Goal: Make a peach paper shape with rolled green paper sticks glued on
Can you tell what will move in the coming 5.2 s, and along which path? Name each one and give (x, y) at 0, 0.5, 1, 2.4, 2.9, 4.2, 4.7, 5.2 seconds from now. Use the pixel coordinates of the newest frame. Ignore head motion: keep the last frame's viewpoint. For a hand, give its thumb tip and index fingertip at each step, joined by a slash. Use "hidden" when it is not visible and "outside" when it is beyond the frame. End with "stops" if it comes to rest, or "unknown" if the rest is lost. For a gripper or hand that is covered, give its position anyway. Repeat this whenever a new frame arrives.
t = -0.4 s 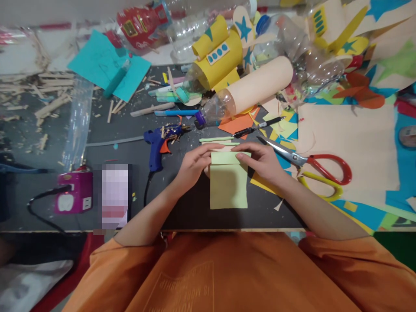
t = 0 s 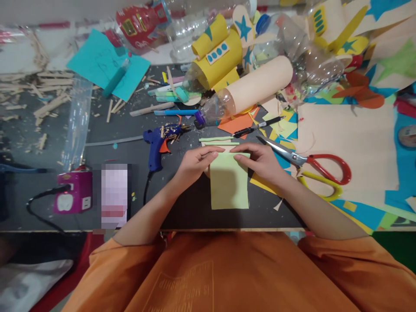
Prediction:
light green paper sheet: (229, 180) (228, 180) (228, 179) (225, 176) (230, 186) (222, 179) (220, 185) (225, 177)
left hand: (219, 153)/(224, 153) (220, 154)/(223, 152) (218, 152)/(224, 152) (213, 152)/(212, 137) (224, 159)/(222, 164) (211, 153)/(207, 158) (217, 159)/(215, 165) (212, 152)/(206, 159)
right hand: (232, 156)/(229, 155) (232, 157)/(230, 155) (234, 157)/(231, 151) (249, 143)/(243, 153) (233, 159)/(235, 166) (240, 151)/(243, 158) (232, 160)/(233, 166) (230, 165)/(228, 144)

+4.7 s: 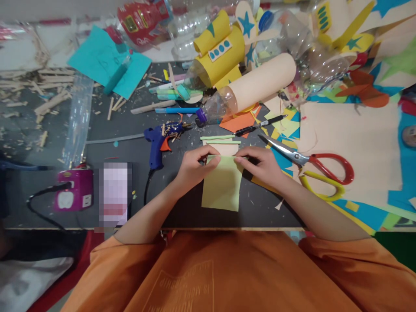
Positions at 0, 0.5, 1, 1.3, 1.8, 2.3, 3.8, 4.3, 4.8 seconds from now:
light green paper sheet: (222, 184) (227, 175) (235, 184) (236, 180) (229, 177) (217, 184) stops
scissors with red and yellow handles: (308, 162) (308, 162) (308, 162) (308, 162) (308, 162) (305, 162) (295, 172) stops
left hand: (219, 157)/(217, 163) (214, 150)/(208, 157) (225, 159)/(221, 152) (225, 162)/(224, 142) (220, 161)/(227, 148) (208, 160)/(217, 150) (213, 168)/(218, 153) stops
right hand: (233, 158)/(235, 165) (231, 164)/(230, 143) (240, 153)/(233, 153) (242, 150)/(238, 148) (261, 153)/(256, 135) (316, 179)/(301, 157) (289, 185)/(281, 166) (287, 185)/(279, 165) (291, 184)/(280, 164)

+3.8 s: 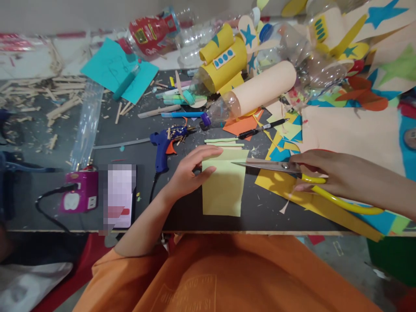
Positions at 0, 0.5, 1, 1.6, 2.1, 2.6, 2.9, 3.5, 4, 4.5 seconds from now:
light green paper sheet: (223, 183) (223, 183) (223, 185) (224, 187) (225, 186) (225, 188) stops
scissors with red and yellow handles: (299, 173) (299, 172) (299, 172) (293, 174) (289, 174) (278, 175) (278, 175) (275, 174) (269, 174) (270, 176)
left hand: (218, 169)/(223, 154) (218, 169)/(225, 155) (219, 169)/(226, 154) (219, 172)/(227, 155) (221, 173)/(228, 157) (221, 174)/(230, 158) (222, 174)/(230, 159) (222, 173)/(230, 158) (223, 174)/(230, 158) (225, 176)/(232, 159)
right hand: (294, 186)/(284, 168) (291, 186)/(283, 167) (296, 185)/(284, 166) (285, 187)/(277, 167) (280, 184)/(273, 166) (269, 188)/(264, 168) (268, 188)/(264, 170) (267, 185)/(262, 169) (261, 187)/(256, 168) (262, 187)/(260, 171)

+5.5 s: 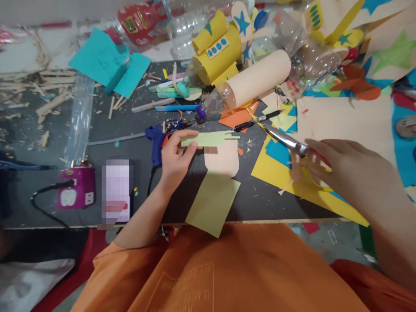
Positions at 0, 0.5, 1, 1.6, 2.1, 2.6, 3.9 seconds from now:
light green paper sheet: (213, 203) (218, 197) (234, 169) stops
small light green paper strip: (203, 140) (202, 140) (213, 152) (224, 141) (226, 147) (227, 151) (228, 150)
left hand: (197, 142)/(197, 135) (199, 141)/(197, 136) (210, 150)/(205, 140) (228, 137)/(220, 141) (232, 149)/(224, 151) stops
right hand: (307, 157)/(302, 146) (229, 199)/(223, 191) (238, 155)/(230, 150) (229, 154)/(220, 156) (232, 149)/(234, 158) (229, 149)/(238, 156) (233, 146)/(238, 153)

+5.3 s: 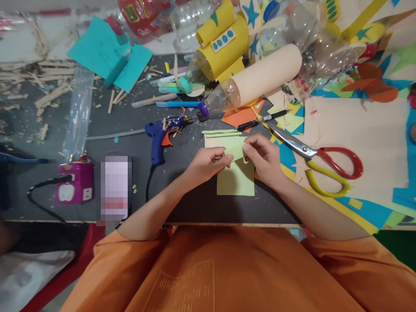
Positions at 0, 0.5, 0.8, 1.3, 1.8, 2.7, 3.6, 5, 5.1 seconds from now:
small light green paper strip: (235, 153) (238, 162) (234, 152) (236, 152) (233, 152) stops
black pen: (262, 120) (262, 120) (262, 120) (262, 120) (262, 120) (262, 120) (347, 116) (264, 153) (263, 153)
left hand: (236, 157)/(225, 169) (243, 165)/(225, 176) (228, 152)/(218, 167) (230, 155)/(218, 169) (234, 171)/(239, 166) (238, 174)/(238, 165) stops
right hand: (242, 144)/(246, 152) (241, 154)/(246, 160) (239, 146)/(243, 151) (241, 142)/(246, 151) (240, 147)/(243, 154) (238, 144)/(239, 151) (298, 109)/(314, 120) (233, 149)/(234, 155) (232, 151)/(233, 155)

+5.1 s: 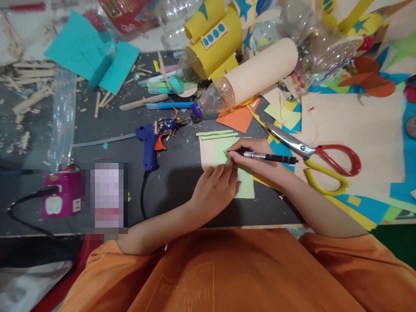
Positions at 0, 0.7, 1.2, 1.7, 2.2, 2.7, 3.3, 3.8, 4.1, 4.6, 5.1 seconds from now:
small light green paper strip: (226, 154) (227, 154) (227, 153) (226, 153) (227, 153) (227, 153) (227, 152) (230, 156) (232, 161) (242, 151) (240, 149)
black pen: (261, 156) (262, 157) (269, 157) (274, 155) (276, 153) (273, 152) (280, 151) (250, 157) (255, 156) stops
left hand: (236, 179)/(234, 165) (237, 179)/(233, 166) (237, 178)/(233, 166) (237, 178)/(234, 165) (236, 178)/(233, 165) (236, 178)/(234, 165) (230, 173)/(234, 166) (227, 162)/(227, 164) (222, 156)/(224, 159) (218, 164)/(236, 153) (89, 181)/(66, 155)
right hand: (229, 153)/(230, 158) (232, 151)/(233, 158) (237, 149)/(240, 156) (239, 148)/(244, 155) (242, 148)/(247, 155) (241, 148)/(246, 155) (242, 146)/(246, 152) (251, 138)/(236, 140) (241, 154)/(244, 167) (242, 149)/(248, 157) (244, 148)/(249, 156)

